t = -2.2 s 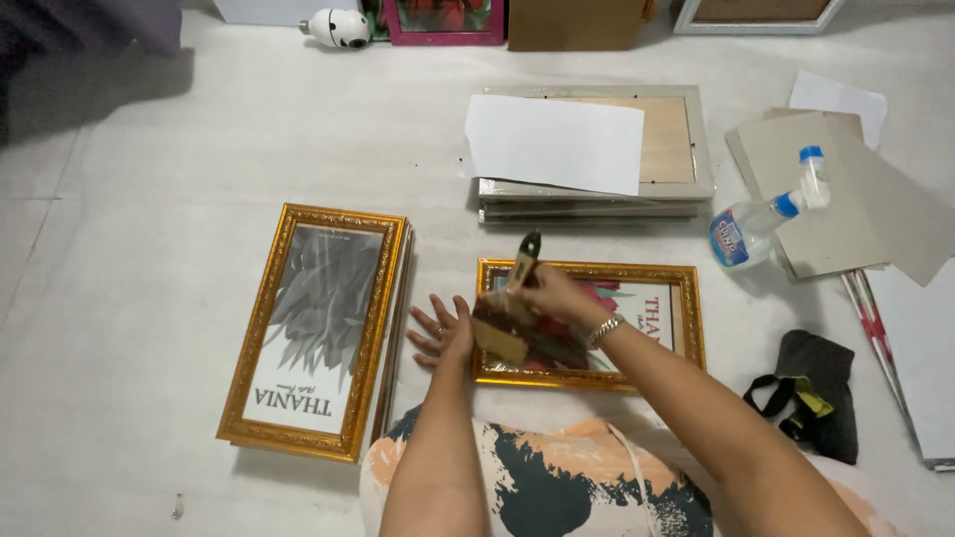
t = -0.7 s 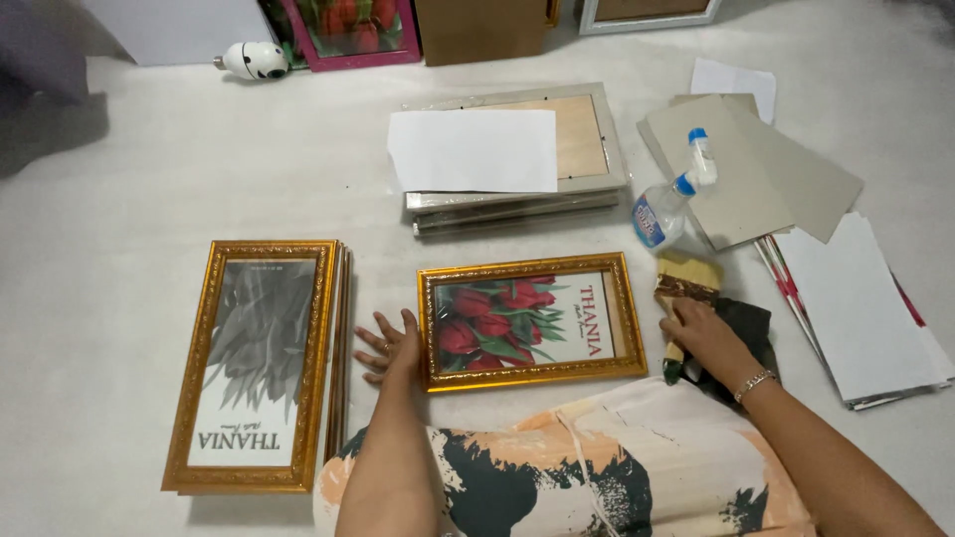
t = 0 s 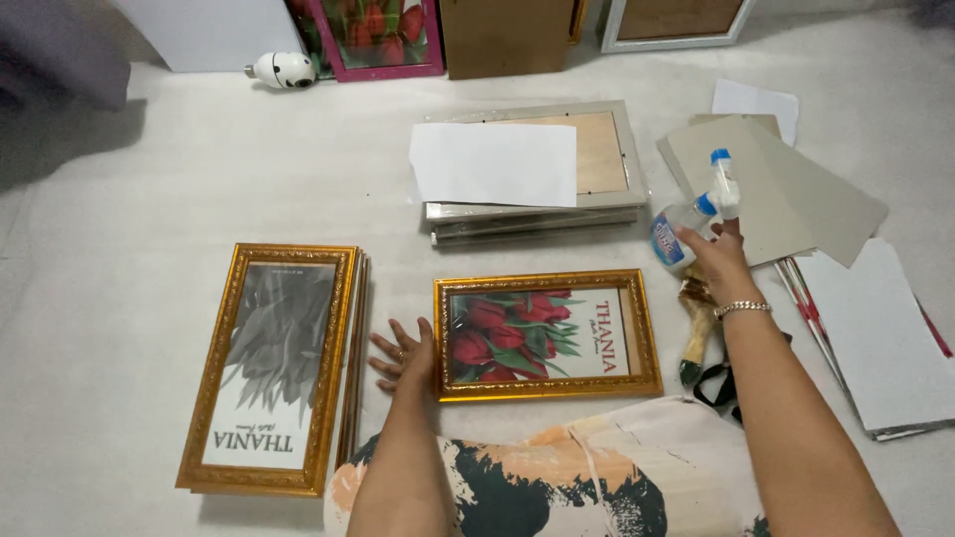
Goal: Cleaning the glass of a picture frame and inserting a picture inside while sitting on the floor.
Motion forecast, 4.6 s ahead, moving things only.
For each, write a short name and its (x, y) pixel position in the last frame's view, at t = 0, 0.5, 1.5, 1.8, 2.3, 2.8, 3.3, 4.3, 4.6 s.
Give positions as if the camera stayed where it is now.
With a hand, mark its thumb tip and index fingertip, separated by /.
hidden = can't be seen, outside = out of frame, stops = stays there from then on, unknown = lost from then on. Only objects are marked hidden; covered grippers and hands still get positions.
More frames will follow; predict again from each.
clear spray bottle with blue nozzle: (688, 224) (692, 235) (677, 353) (581, 353) (660, 313) (698, 232) (688, 231) stops
dark wiping cloth: (722, 385) (722, 385) (722, 385) (722, 385) (722, 385) (722, 385) (744, 373) (494, 422) (625, 438)
left hand: (421, 315)/(389, 324) (421, 318)/(388, 326) (422, 319)/(389, 327) (420, 318)/(388, 326) (418, 317)/(386, 325) (420, 321)/(387, 326) (418, 323)/(385, 327) (376, 361)/(396, 354) (392, 382)/(401, 371)
right hand: (668, 226)/(717, 208) (686, 229)/(713, 209) (617, 344)/(643, 338) (533, 344)/(548, 343) (628, 268)/(657, 243) (704, 214)/(734, 197) (742, 363)/(766, 333) (515, 391)/(481, 370) (627, 361)/(614, 334)

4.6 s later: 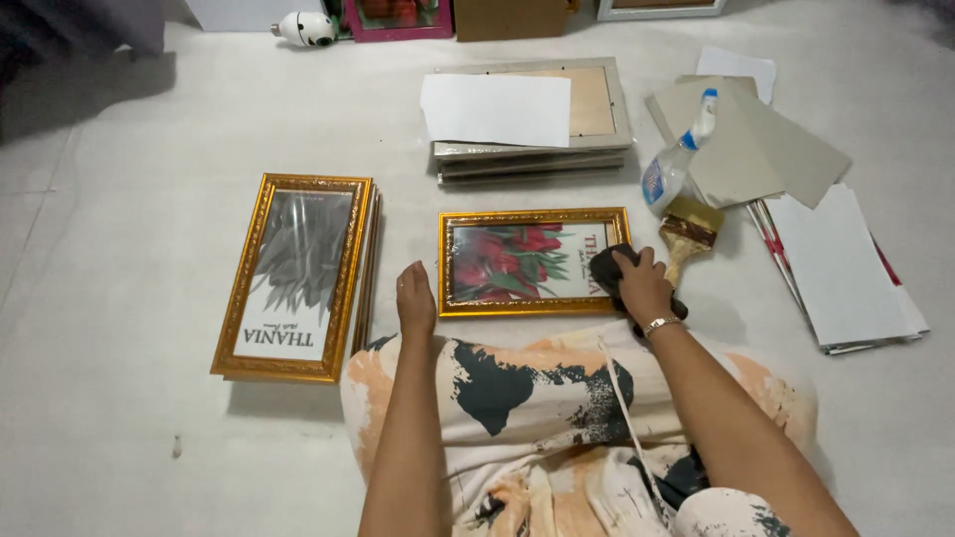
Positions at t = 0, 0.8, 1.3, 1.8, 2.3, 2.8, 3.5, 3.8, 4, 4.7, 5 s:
dark wiping cloth: (613, 272) (529, 255) (589, 205) (492, 193) (543, 165) (489, 159) (492, 171) (464, 215) (531, 197) (476, 208) (509, 219)
left hand: (415, 261)/(422, 262) (430, 282)/(427, 285) (417, 270)/(442, 266) (414, 253)/(432, 260) (419, 246)/(435, 255) (419, 241)/(435, 249) (420, 244)/(435, 251) stops
right hand: (624, 281)/(615, 256) (539, 289)/(522, 256) (593, 270)/(597, 241) (512, 254)/(485, 229) (555, 242)/(558, 215) (510, 229)/(489, 202) (490, 238)/(496, 203) (480, 268)/(460, 247) (553, 271)/(534, 253) (473, 254)/(467, 235) (526, 278)/(509, 267)

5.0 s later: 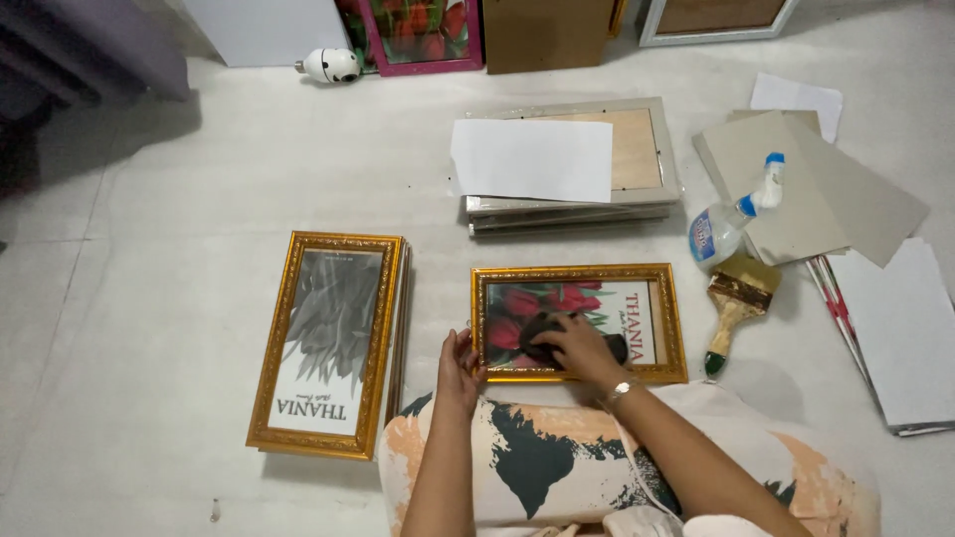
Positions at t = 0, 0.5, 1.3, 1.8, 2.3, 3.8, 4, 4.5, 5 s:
dark wiping cloth: (545, 337) (619, 321) (644, 339) (567, 352) (567, 349) (651, 298) (575, 297) (535, 291) (631, 286)
right hand: (557, 353)/(539, 341) (616, 337)/(615, 313) (648, 352)/(634, 338) (548, 371)/(533, 356) (577, 370)/(554, 357) (642, 313)/(641, 283) (565, 313)/(567, 283) (540, 310)/(525, 280) (625, 295)/(638, 264)

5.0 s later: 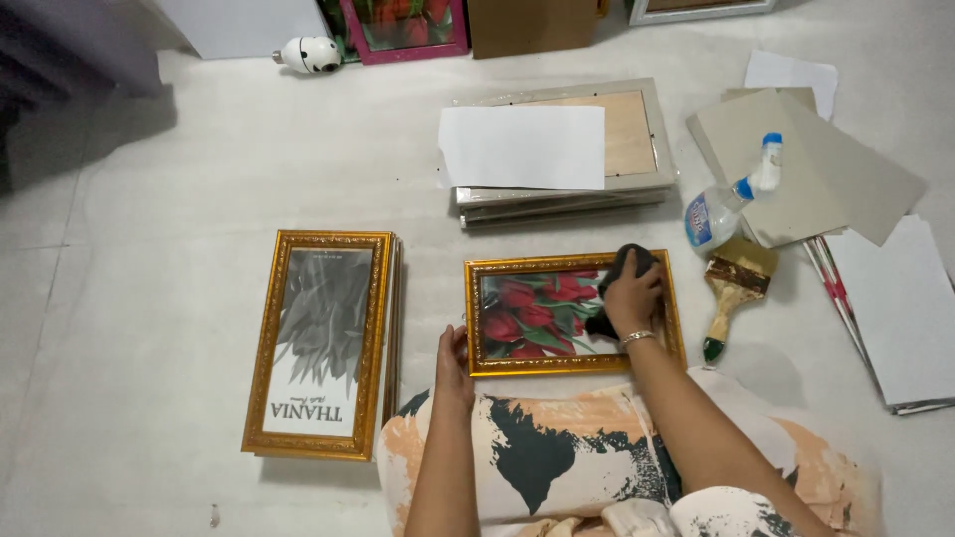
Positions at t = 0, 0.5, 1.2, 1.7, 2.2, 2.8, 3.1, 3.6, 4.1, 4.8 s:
dark wiping cloth: (627, 274) (470, 299) (632, 298) (487, 302) (650, 317) (495, 333) (569, 333) (605, 333) (505, 352) (625, 336)
right hand: (621, 283)/(634, 252) (476, 319)/(454, 297) (621, 313)/(625, 281) (493, 321)/(473, 293) (658, 335)/(639, 308) (498, 358)/(478, 335) (581, 354)/(561, 338) (614, 345)/(598, 332) (493, 381)/(478, 357) (627, 345)/(610, 331)

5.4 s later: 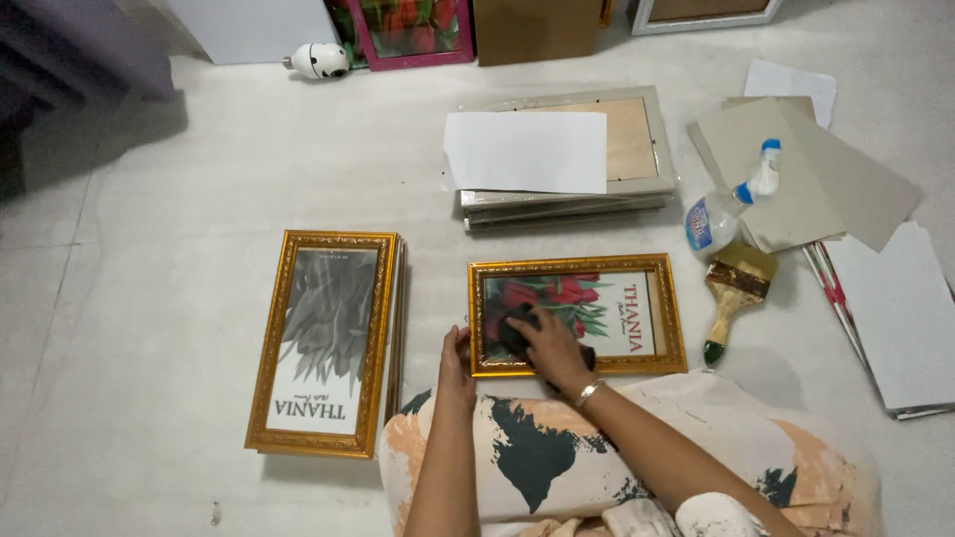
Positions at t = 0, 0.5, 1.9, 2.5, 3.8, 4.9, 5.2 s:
dark wiping cloth: (522, 331) (625, 300) (568, 284) (543, 283) (578, 304) (563, 330) (657, 318)
right hand: (531, 349)/(510, 317) (613, 314)/(620, 285) (556, 302)/(561, 266) (553, 307)/(532, 275) (581, 330)/(561, 293) (586, 353)/(548, 328) (667, 337)/(647, 315)

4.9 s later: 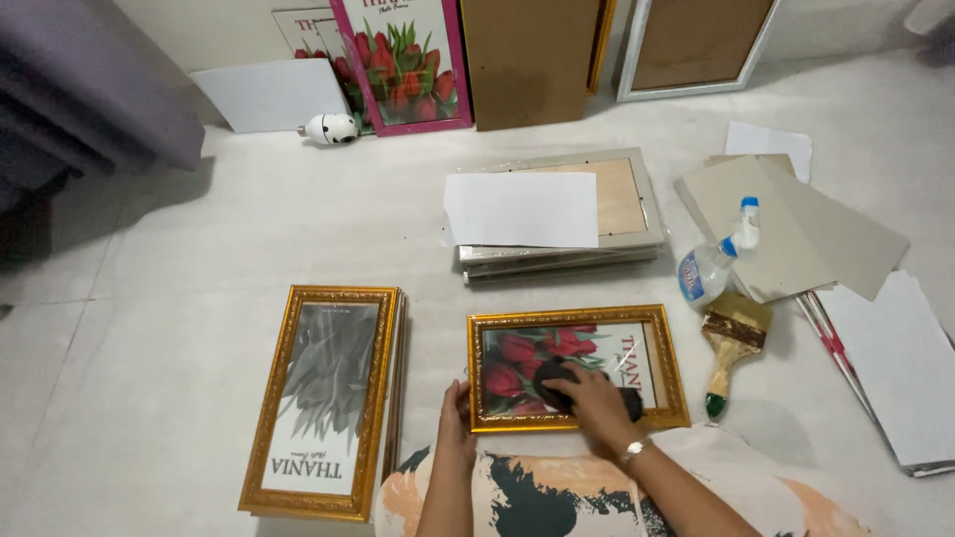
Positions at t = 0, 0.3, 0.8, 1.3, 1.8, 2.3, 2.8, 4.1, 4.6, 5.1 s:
dark wiping cloth: (561, 383) (655, 370) (511, 375) (652, 383) (512, 405) (678, 384) (521, 383) (495, 361) (576, 335) (596, 342)
right hand: (585, 407)/(546, 381) (666, 389)/(646, 367) (514, 405)/(494, 376) (669, 397)/(643, 389) (509, 435)/(483, 412) (680, 394)/(657, 387) (516, 403)/(500, 373) (490, 383)/(471, 352) (585, 355)/(560, 325) (581, 357)/(588, 322)

